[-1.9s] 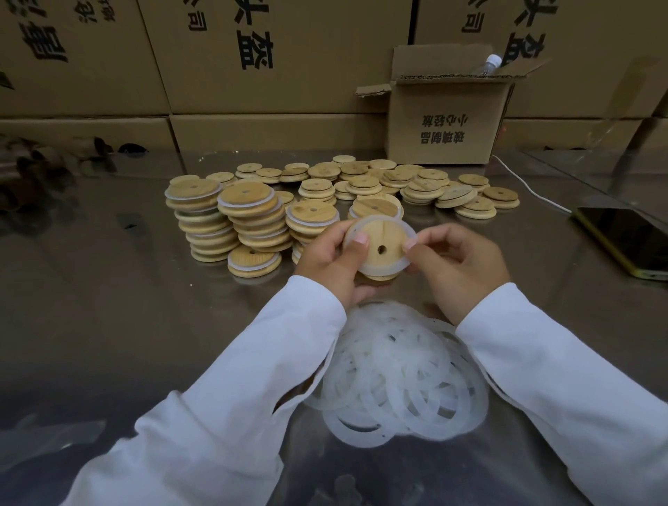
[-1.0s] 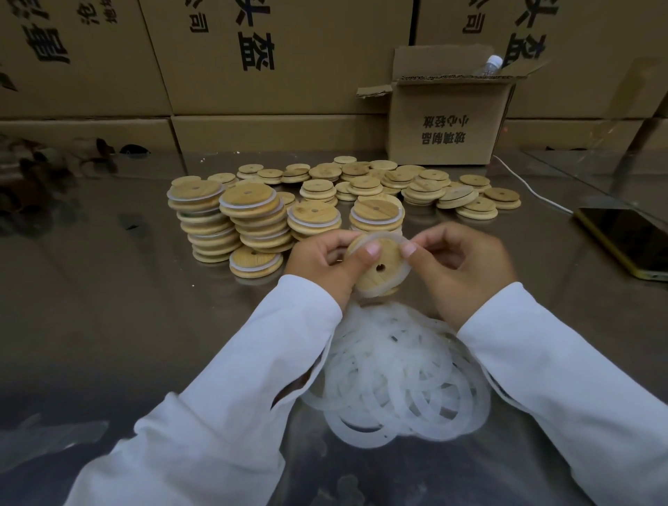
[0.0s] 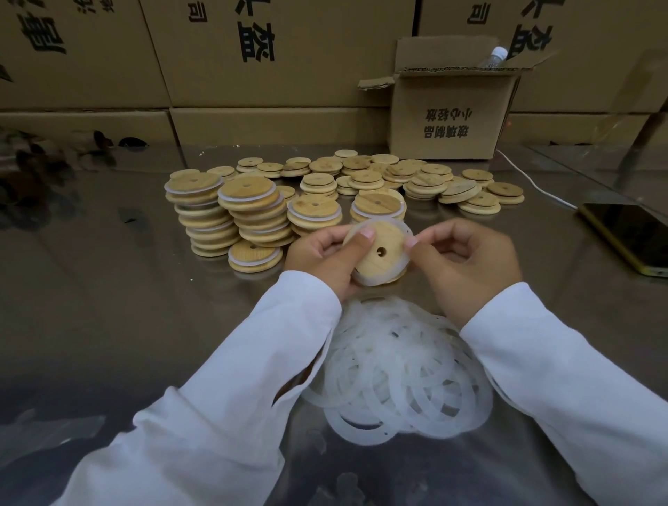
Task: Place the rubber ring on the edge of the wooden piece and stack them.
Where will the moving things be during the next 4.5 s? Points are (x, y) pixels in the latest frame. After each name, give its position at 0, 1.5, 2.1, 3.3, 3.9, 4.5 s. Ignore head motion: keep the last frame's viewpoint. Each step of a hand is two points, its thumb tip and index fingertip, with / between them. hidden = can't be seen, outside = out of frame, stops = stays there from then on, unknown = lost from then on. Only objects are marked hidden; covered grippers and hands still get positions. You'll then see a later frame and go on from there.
round wooden lid with hole: (379, 251) (381, 253) (383, 243) (383, 272) (378, 257) (380, 262)
translucent white rubber ring: (379, 251) (381, 253) (385, 243) (382, 269) (381, 255) (382, 261)
left hand: (372, 231)/(374, 228) (377, 245)/(377, 230) (373, 235)/(374, 215) (385, 245)/(389, 238) (381, 232)/(386, 223) (380, 240)/(380, 232)
right hand: (401, 235)/(407, 245) (406, 237)/(409, 247) (415, 230)/(414, 240) (399, 247)/(404, 252) (403, 237)/(409, 239) (405, 242)/(411, 247)

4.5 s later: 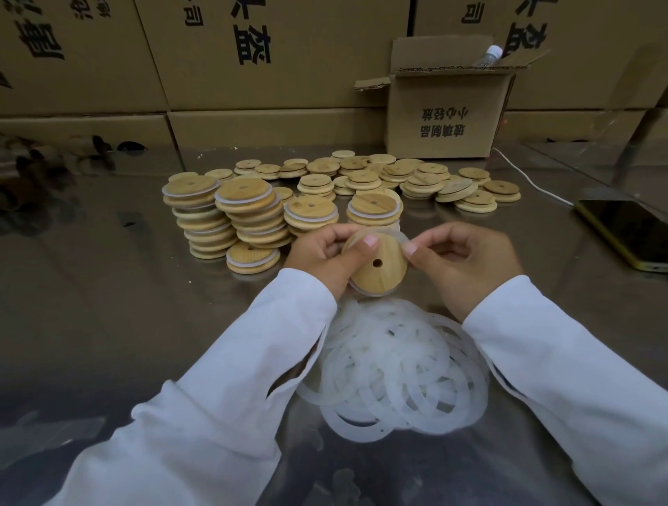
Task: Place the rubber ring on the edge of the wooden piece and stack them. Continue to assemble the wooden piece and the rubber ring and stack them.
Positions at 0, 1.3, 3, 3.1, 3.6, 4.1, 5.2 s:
round wooden lid with hole: (376, 262) (387, 262) (413, 258) stops
translucent white rubber ring: (378, 261) (387, 264) (413, 258) stops
round wooden lid with hole: (456, 189) (456, 189) (458, 181) (445, 178) (365, 234) (334, 222) (337, 219)
left hand: (375, 240)/(375, 232) (373, 234)/(372, 227) (357, 238)/(367, 235) (358, 236)/(366, 233) (367, 222)/(371, 216) (334, 205)/(343, 211) (335, 200)/(341, 205)
right hand: (400, 241)/(405, 246) (400, 250)/(403, 253) (457, 169)/(472, 175) (447, 162)/(462, 167) (371, 234)/(381, 222) (333, 293)/(356, 304) (377, 277)/(374, 284)

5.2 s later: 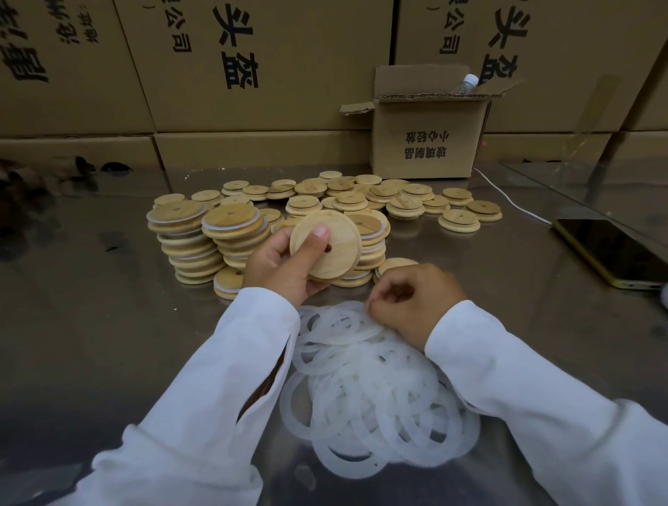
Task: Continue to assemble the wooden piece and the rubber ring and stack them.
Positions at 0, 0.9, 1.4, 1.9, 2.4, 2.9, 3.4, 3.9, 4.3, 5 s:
round wooden lid with hole: (326, 246) (366, 276) (369, 275) (360, 274) (354, 265) (363, 273) (356, 272) (354, 261) (353, 254) (366, 268)
translucent white rubber ring: (344, 322) (369, 267) (369, 266) (360, 264) (356, 257) (365, 259) (361, 259) (357, 254) (355, 248) (366, 265)
left hand: (324, 226)/(329, 231) (350, 233)/(370, 249) (354, 245)/(374, 241) (348, 247)/(363, 245) (341, 241)/(356, 236) (352, 247)/(366, 244) (347, 247)/(359, 244) (341, 238)/(355, 234) (337, 235)/(351, 232) (364, 266)/(364, 250)
right hand: (366, 301)/(364, 308) (392, 251)/(386, 254) (385, 242)/(389, 250) (383, 244)/(385, 250) (383, 242)/(385, 249) (390, 240)/(389, 249) (390, 237)/(390, 248) (381, 242)/(382, 252) (378, 244)/(389, 248) (388, 244)/(390, 254)

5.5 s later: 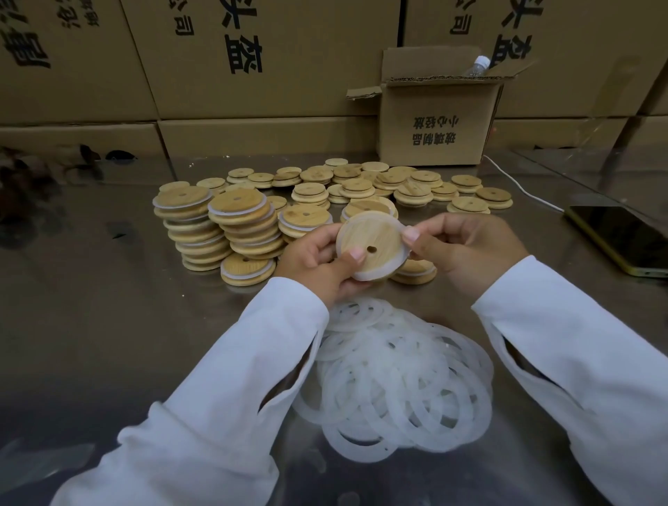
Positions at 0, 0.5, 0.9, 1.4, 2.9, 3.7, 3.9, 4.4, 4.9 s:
round wooden lid with hole: (371, 247) (373, 244) (372, 243) (376, 271) (369, 257) (363, 251) (363, 251) (367, 268) (365, 260)
translucent white rubber ring: (373, 246) (375, 243) (372, 243) (378, 271) (371, 256) (364, 251) (364, 252) (368, 268) (367, 260)
left hand: (362, 249)/(367, 229) (365, 248)/(368, 225) (368, 244)/(367, 227) (384, 249)/(379, 241) (365, 237)/(373, 231) (357, 230)/(360, 225) (354, 231)/(358, 227) (368, 244)/(375, 244) (366, 240)/(372, 233)
right hand: (399, 226)/(399, 234) (400, 230)/(404, 238) (389, 238)/(419, 226) (390, 245)/(397, 250) (397, 237)/(402, 251) (387, 239)/(396, 242) (386, 243)/(391, 246) (392, 244)/(394, 253) (393, 240)/(397, 246)

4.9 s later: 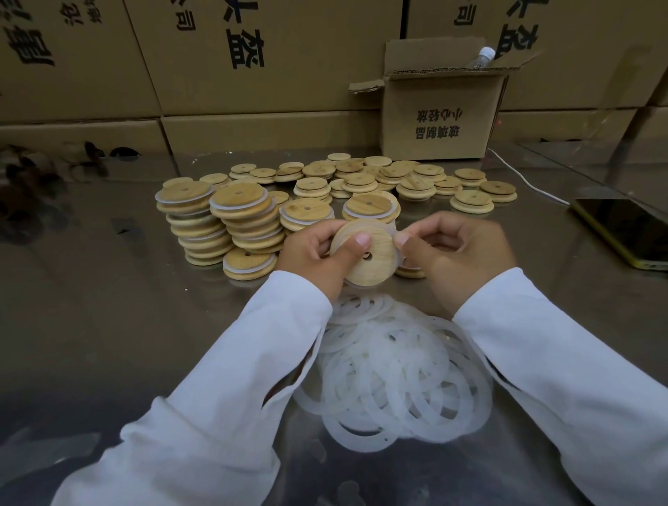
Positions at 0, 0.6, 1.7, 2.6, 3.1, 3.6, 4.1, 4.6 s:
round wooden lid with hole: (365, 254) (362, 246) (358, 249) (358, 249) (360, 250) (376, 248) (419, 244) (418, 243)
translucent white rubber ring: (367, 254) (365, 246) (361, 251) (361, 251) (362, 251) (377, 250) (419, 244) (419, 245)
left hand: (367, 234)/(373, 226) (358, 225)/(362, 219) (357, 229)/(362, 221) (352, 229)/(363, 225) (353, 231)/(364, 227) (369, 227)/(380, 226) (354, 212)/(360, 214) (349, 220)/(359, 220)
right hand: (394, 233)/(397, 239) (393, 231)/(392, 244) (397, 248)/(394, 255) (392, 239)/(390, 250) (391, 233)/(392, 238) (394, 227)/(392, 231) (437, 223)/(441, 236) (472, 208)/(461, 220)

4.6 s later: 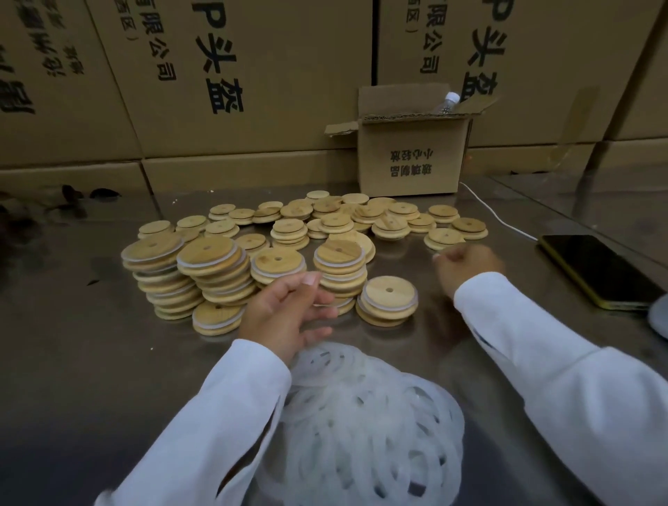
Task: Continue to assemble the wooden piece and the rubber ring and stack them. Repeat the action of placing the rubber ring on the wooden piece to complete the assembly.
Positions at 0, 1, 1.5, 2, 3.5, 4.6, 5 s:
round wooden lid with hole: (445, 239) (434, 226) (340, 300) (289, 288) (286, 286) (342, 316) (340, 318)
translucent white rubber ring: hidden hidden hidden hidden (346, 332) (341, 308) (344, 308)
left hand: (316, 275)/(326, 275) (325, 283)/(334, 275) (330, 270)/(349, 289) (276, 257)/(285, 266) (272, 258)/(282, 262) (332, 281)/(352, 285) (332, 283)/(353, 292)
right hand: (442, 251)/(433, 262) (408, 235)/(437, 198) (313, 330)/(324, 263) (316, 345)/(324, 343) (358, 302)/(351, 305) (355, 281)/(357, 288) (364, 280)/(362, 288)

